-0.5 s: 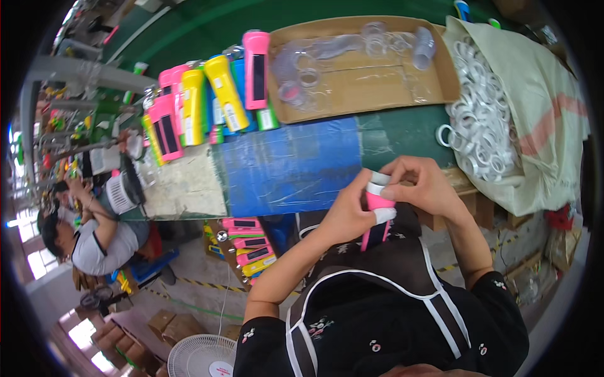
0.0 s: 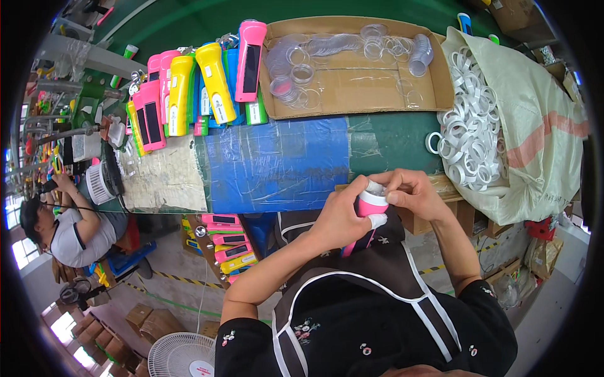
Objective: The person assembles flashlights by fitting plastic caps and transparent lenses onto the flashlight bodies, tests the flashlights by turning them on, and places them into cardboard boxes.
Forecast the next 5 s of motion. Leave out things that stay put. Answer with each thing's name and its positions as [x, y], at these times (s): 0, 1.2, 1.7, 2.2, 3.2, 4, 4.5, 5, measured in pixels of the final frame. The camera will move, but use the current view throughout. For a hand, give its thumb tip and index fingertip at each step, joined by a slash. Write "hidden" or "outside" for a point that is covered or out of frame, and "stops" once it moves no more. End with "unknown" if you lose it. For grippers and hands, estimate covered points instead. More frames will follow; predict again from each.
pink and blue flashlight with white cap: [363, 221] [364, 219] [364, 216] [365, 215] [364, 217] [365, 216] [367, 201] [367, 190]
left hand: [379, 216]/[372, 192] [373, 216]/[367, 192] [376, 215]/[369, 187] [377, 211]/[368, 187] [378, 211]/[371, 187] [380, 213]/[371, 188] [384, 213]/[373, 177] [382, 182]/[375, 161]
right hand: [385, 198]/[388, 198] [385, 200]/[382, 188] [380, 199]/[378, 185] [379, 196]/[386, 189] [380, 200]/[372, 179] [371, 194]/[371, 174] [371, 218]/[375, 158] [356, 206]/[378, 159]

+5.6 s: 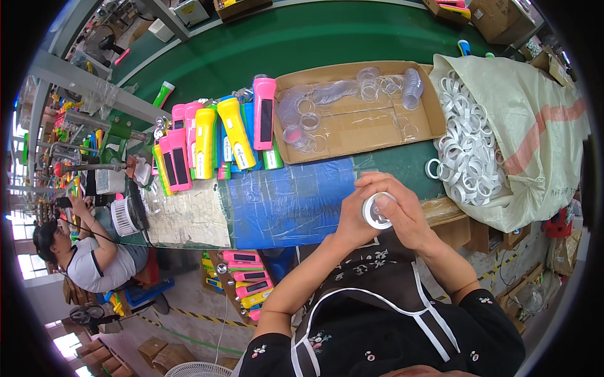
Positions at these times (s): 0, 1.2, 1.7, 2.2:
pink and blue flashlight with white cap: [377, 213] [380, 191] [386, 38] [418, 40]
pink and blue flashlight body: [264, 113] [264, 113] [258, 103] [267, 79]
left hand: [394, 212]/[387, 186] [389, 213]/[396, 208] [274, 101]/[255, 79] [283, 86]/[256, 61]
right hand: [381, 202]/[365, 196] [405, 157]/[376, 133] [392, 40]/[391, 35] [385, 42]/[376, 24]

